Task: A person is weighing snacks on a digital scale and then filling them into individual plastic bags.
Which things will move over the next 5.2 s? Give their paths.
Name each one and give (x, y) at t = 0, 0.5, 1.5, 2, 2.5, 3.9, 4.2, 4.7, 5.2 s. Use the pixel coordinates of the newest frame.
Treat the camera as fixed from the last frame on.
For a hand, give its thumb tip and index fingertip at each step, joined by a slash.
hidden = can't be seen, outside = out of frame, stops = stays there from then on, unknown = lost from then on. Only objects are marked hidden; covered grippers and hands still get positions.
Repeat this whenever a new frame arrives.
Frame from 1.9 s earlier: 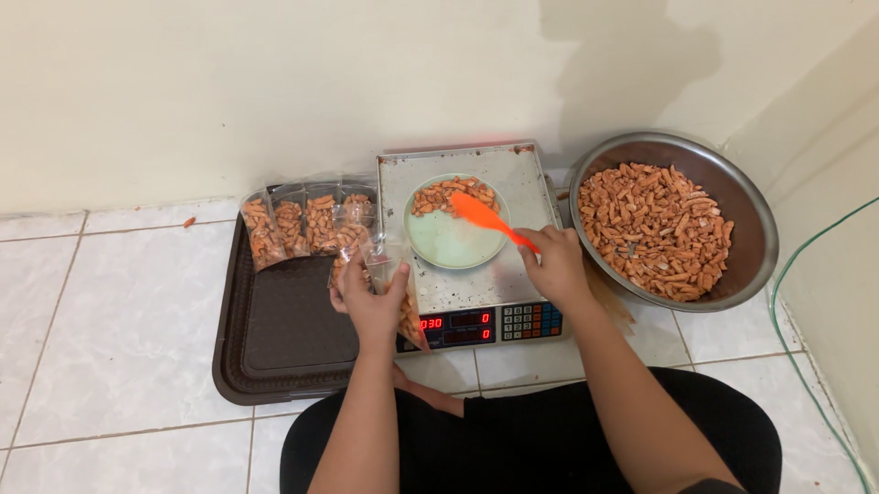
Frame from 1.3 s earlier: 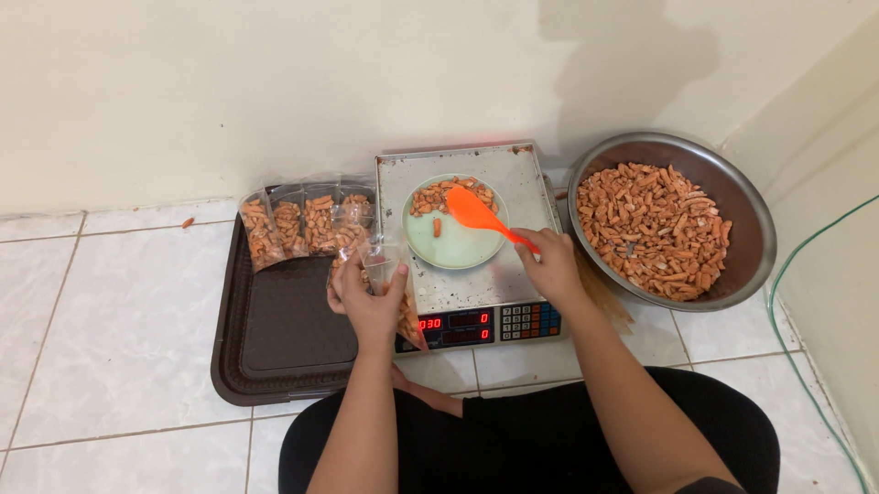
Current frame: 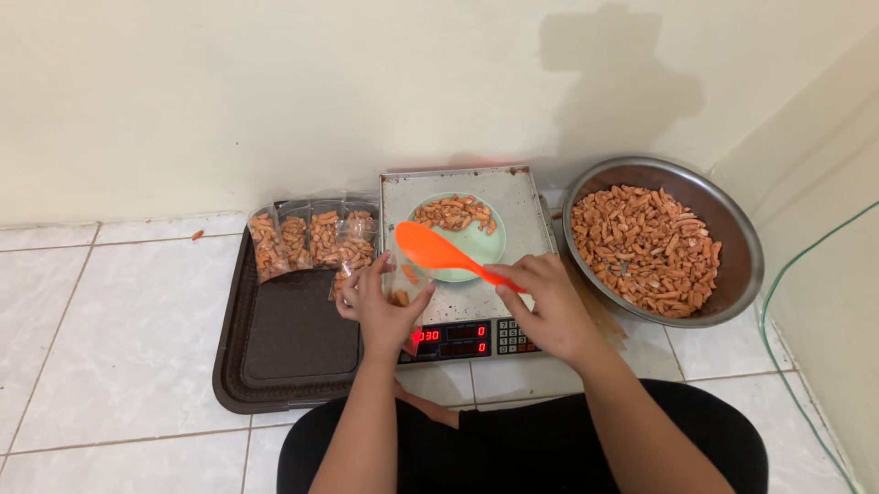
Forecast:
orange plastic spoon: (445, 254) (517, 283) (615, 254) (551, 244) (584, 281) (604, 318) (412, 203) (261, 231) (320, 229)
partly filled clear plastic snack bag: (405, 296) (488, 351) (589, 341) (537, 334) (576, 370) (573, 408) (437, 291) (316, 292) (334, 289)
left hand: (436, 286)/(391, 253) (507, 362)/(477, 322) (521, 451)/(505, 427) (553, 392)/(527, 376) (513, 399)/(512, 399) (442, 479)/(442, 487) (428, 468)/(428, 466) (332, 359)/(268, 329) (369, 314)/(308, 280)
right hand: (500, 286)/(483, 270) (519, 369)/(524, 354) (630, 321)/(620, 335) (581, 318)/(573, 323) (600, 347)/(601, 371) (654, 390)/(656, 407) (467, 275)/(475, 258) (304, 264)/(314, 267) (352, 278)/(357, 282)

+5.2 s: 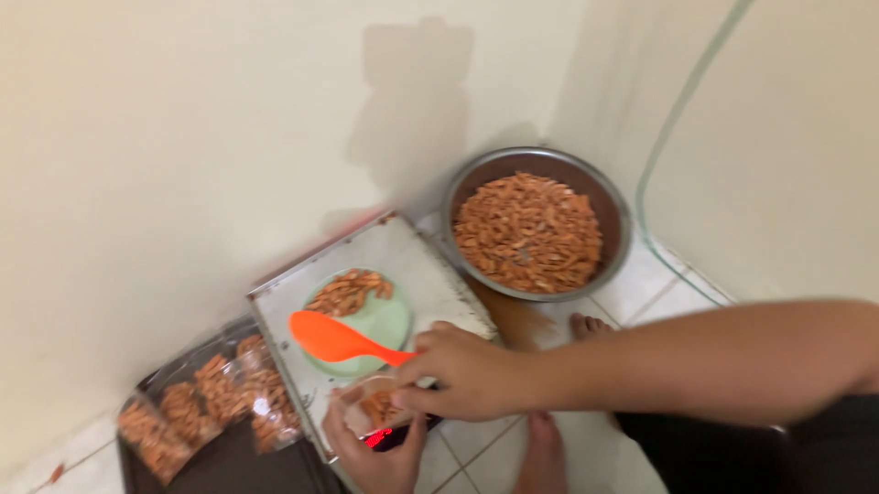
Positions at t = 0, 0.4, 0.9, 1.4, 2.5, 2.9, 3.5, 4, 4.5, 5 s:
orange plastic spoon: (346, 343) (487, 222) (465, 248) (457, 287) (449, 219) (436, 258) (425, 283) (432, 287) (486, 218) (558, 345)
partly filled clear plastic snack bag: (378, 406) (367, 348) (354, 325) (367, 329) (379, 327) (364, 333) (367, 329) (369, 327) stops
left hand: (420, 411)/(337, 395) (399, 361)/(323, 332) (389, 336)/(323, 313) (400, 331)/(334, 304) (406, 331)/(348, 303) (388, 337)/(333, 321) (393, 330)/(342, 309) (396, 330)/(342, 308) stops
right hand: (406, 402)/(410, 399) (531, 252)/(523, 233) (505, 261)/(500, 246) (505, 271)/(505, 274) (505, 225)/(494, 210) (485, 268)/(474, 256) (476, 285)/(470, 282) (485, 287)/(480, 290) (582, 223)/(565, 223) (667, 301)/(630, 311)

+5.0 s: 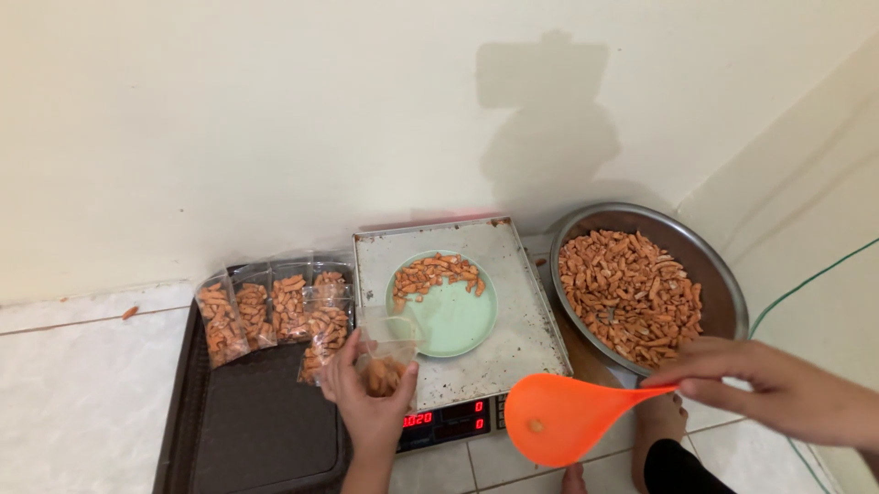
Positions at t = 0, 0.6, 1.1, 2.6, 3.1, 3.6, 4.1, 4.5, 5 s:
orange plastic spoon: (574, 412) (552, 375) (568, 268) (518, 247) (502, 303) (501, 301) (486, 310) (451, 335) (468, 302)
partly filled clear plastic snack bag: (386, 361) (387, 364) (388, 360) (428, 365) (425, 367) (378, 364) (384, 352) stops
left hand: (414, 370)/(360, 333) (416, 372)/(361, 335) (412, 371)/(358, 335) (451, 386)/(410, 333) (451, 384)/(406, 335) (406, 377)/(350, 335) (410, 368)/(355, 327) stops
right hand: (690, 388)/(649, 391) (642, 368)/(619, 371) (676, 294)/(647, 295) (637, 323)/(603, 295) (590, 361)/(561, 326) (549, 334)/(537, 306) (540, 328)/(529, 317) (513, 346)/(501, 344) (523, 329)/(509, 317)

